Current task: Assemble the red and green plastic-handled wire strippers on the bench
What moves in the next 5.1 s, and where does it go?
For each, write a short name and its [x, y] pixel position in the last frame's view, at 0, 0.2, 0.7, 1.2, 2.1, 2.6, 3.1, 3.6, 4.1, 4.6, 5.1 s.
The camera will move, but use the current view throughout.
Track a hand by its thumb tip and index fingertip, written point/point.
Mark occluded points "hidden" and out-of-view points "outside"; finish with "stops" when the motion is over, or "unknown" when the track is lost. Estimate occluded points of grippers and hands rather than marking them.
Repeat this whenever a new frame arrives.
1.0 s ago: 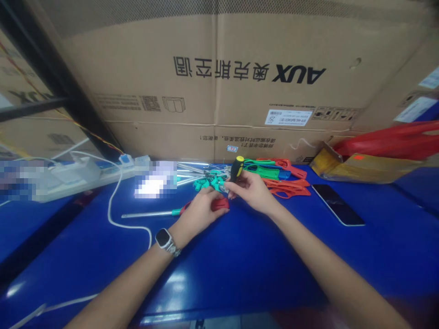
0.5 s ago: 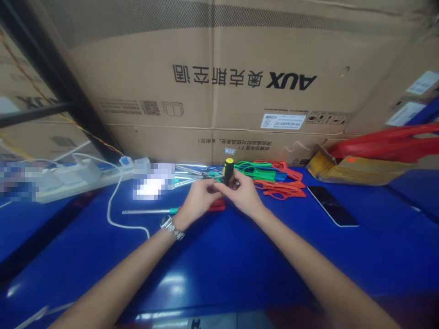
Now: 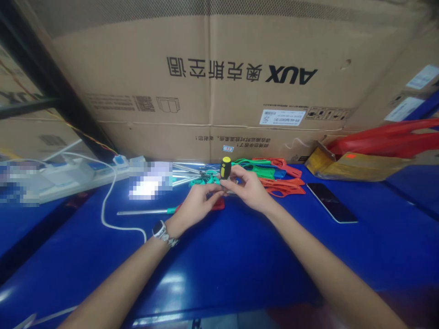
black and yellow screwdriver: [225, 175] [224, 176] [228, 177] [226, 176] [225, 176] [226, 173] [221, 178] [225, 178] [252, 190] [255, 202] [255, 202]
red-handled tool with long metal tube: [187, 207] [184, 208] [184, 207] [185, 208] [189, 207] [189, 209] [188, 210] [188, 210] [194, 206] [206, 203] [203, 173]
left hand: [225, 193]/[228, 195] [226, 192]/[222, 191] [229, 193]/[231, 193] [226, 191]/[230, 197] [222, 205]/[221, 193] [216, 209]/[215, 203] [217, 209]/[215, 204] [217, 209]/[215, 203] [220, 209]/[220, 203] [231, 213]/[237, 202] [193, 167]/[190, 174]
right hand: [221, 181]/[222, 181] [216, 182]/[230, 183] [220, 181]/[222, 181] [219, 182]/[216, 178] [217, 184]/[229, 183] [219, 179]/[218, 178] [211, 185]/[221, 179] [215, 183]/[228, 186] [241, 182]/[256, 190] [232, 195]/[236, 208] [231, 181]/[231, 195]

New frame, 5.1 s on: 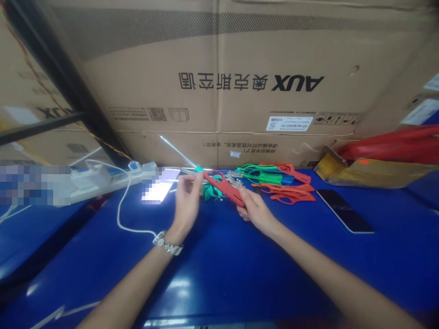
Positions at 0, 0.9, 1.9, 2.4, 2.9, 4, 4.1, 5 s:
red-handled tool with long metal tube: [212, 179] [214, 185] [212, 171] [217, 163] [219, 162] [217, 168] stops
bunch of wired metal components: [233, 180] [233, 180] [233, 180] [233, 180] [233, 180] [233, 180] [233, 180] [225, 185]
left hand: [202, 174]/[199, 180] [227, 181]/[219, 200] [223, 166]/[220, 186] [199, 167]/[205, 167] [212, 170]/[214, 171] [207, 174]/[214, 175] [208, 174]/[215, 175] [209, 183]/[213, 182]
right hand: [238, 188]/[239, 201] [236, 190]/[238, 203] [231, 183]/[226, 175] [234, 166]/[229, 160] [237, 166]/[232, 158] [231, 171]/[229, 168] [232, 175]/[229, 172] [233, 193]/[232, 177]

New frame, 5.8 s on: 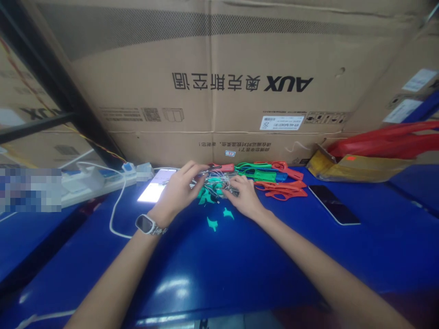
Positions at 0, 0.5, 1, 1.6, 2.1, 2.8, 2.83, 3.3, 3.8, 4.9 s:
green plastic handle shell: [261, 175] [261, 175] [259, 175] [256, 173] [233, 189] [228, 196] [227, 197] [211, 216] [216, 215] [216, 215]
green plastic handle shell: hidden hidden hidden hidden [257, 169] [257, 169] [257, 169] [257, 169] [250, 169] [245, 170]
small teal plastic trigger: [228, 213] [228, 213] [228, 213] [228, 213] [228, 213] [223, 202] [223, 202] hidden hidden hidden
bunch of wired metal components: [217, 183] [217, 186] [233, 184] stops
left hand: [205, 176]/[209, 171] [205, 186]/[207, 186] [209, 187]/[221, 183] [245, 169]/[245, 170] [220, 199]/[216, 194] [221, 204]/[206, 210] [215, 201]/[201, 210] [207, 190]/[197, 207] [233, 178]/[228, 185] [232, 167]/[229, 166]
right hand: [223, 190]/[225, 191] [226, 190]/[221, 182] [264, 177]/[260, 173] [265, 170]/[263, 171] [246, 185]/[242, 183] [242, 196]/[241, 195] [241, 198]/[240, 197] [224, 214]/[223, 212] [262, 174]/[258, 170] [257, 175]/[255, 171]

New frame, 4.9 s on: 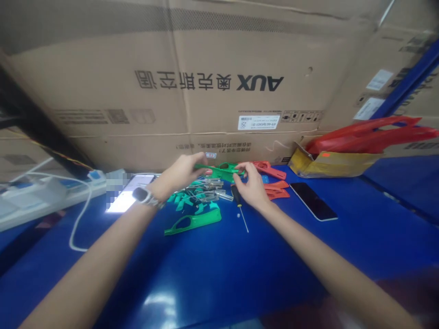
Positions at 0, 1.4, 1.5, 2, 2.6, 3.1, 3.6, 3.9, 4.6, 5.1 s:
green plastic handle shell: [222, 173] [232, 171] stops
small metal component with white wires: hidden hidden hidden [195, 184] [194, 188] [192, 191] [191, 188] [202, 192] [206, 203] [201, 203]
left hand: [208, 170]/[207, 169] [181, 216]/[180, 214] [178, 209]/[178, 211] [179, 188]/[179, 188] [180, 194]/[183, 192] [182, 198]/[183, 196] [177, 178]/[182, 201] [178, 178]/[176, 201] [177, 200]/[178, 202] [175, 195]/[181, 195]
right hand: [236, 177]/[234, 173] [195, 183]/[194, 181] [189, 189]/[193, 188] [190, 185]/[191, 186] [194, 188]/[200, 188] [194, 196]/[185, 185] [193, 204]/[191, 186] [196, 193]/[195, 195] [206, 210]/[203, 206] [190, 209]/[193, 209]

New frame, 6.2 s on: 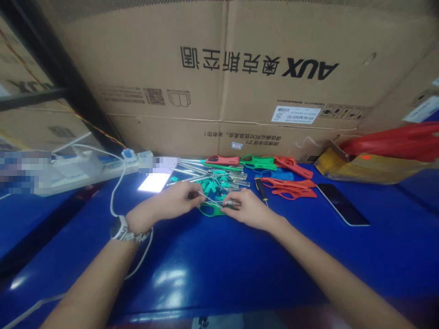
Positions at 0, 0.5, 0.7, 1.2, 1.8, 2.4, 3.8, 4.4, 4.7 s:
green plastic handle shell: [215, 209] [215, 209] [215, 209] [217, 207] [216, 210] [214, 211] [223, 208] stops
left hand: [207, 199]/[201, 204] [210, 194]/[204, 201] [207, 200]/[211, 192] [216, 213]/[215, 202] [212, 200]/[209, 201] [214, 211]/[210, 201] [214, 205]/[218, 208] [223, 207]/[223, 207] [223, 207]/[222, 207]

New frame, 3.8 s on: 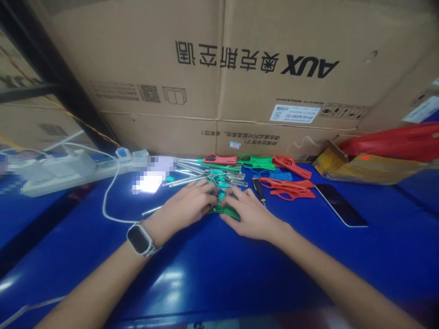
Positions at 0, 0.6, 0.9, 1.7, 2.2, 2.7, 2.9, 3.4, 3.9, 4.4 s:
left hand: [211, 206]/[215, 209] [220, 208]/[220, 209] [220, 208]/[219, 209] [220, 206]/[220, 203] [220, 208]/[221, 209] [200, 202]/[210, 192] [183, 200]/[194, 193] [182, 205]/[194, 200] [205, 220]/[211, 215] [216, 203]/[218, 206]

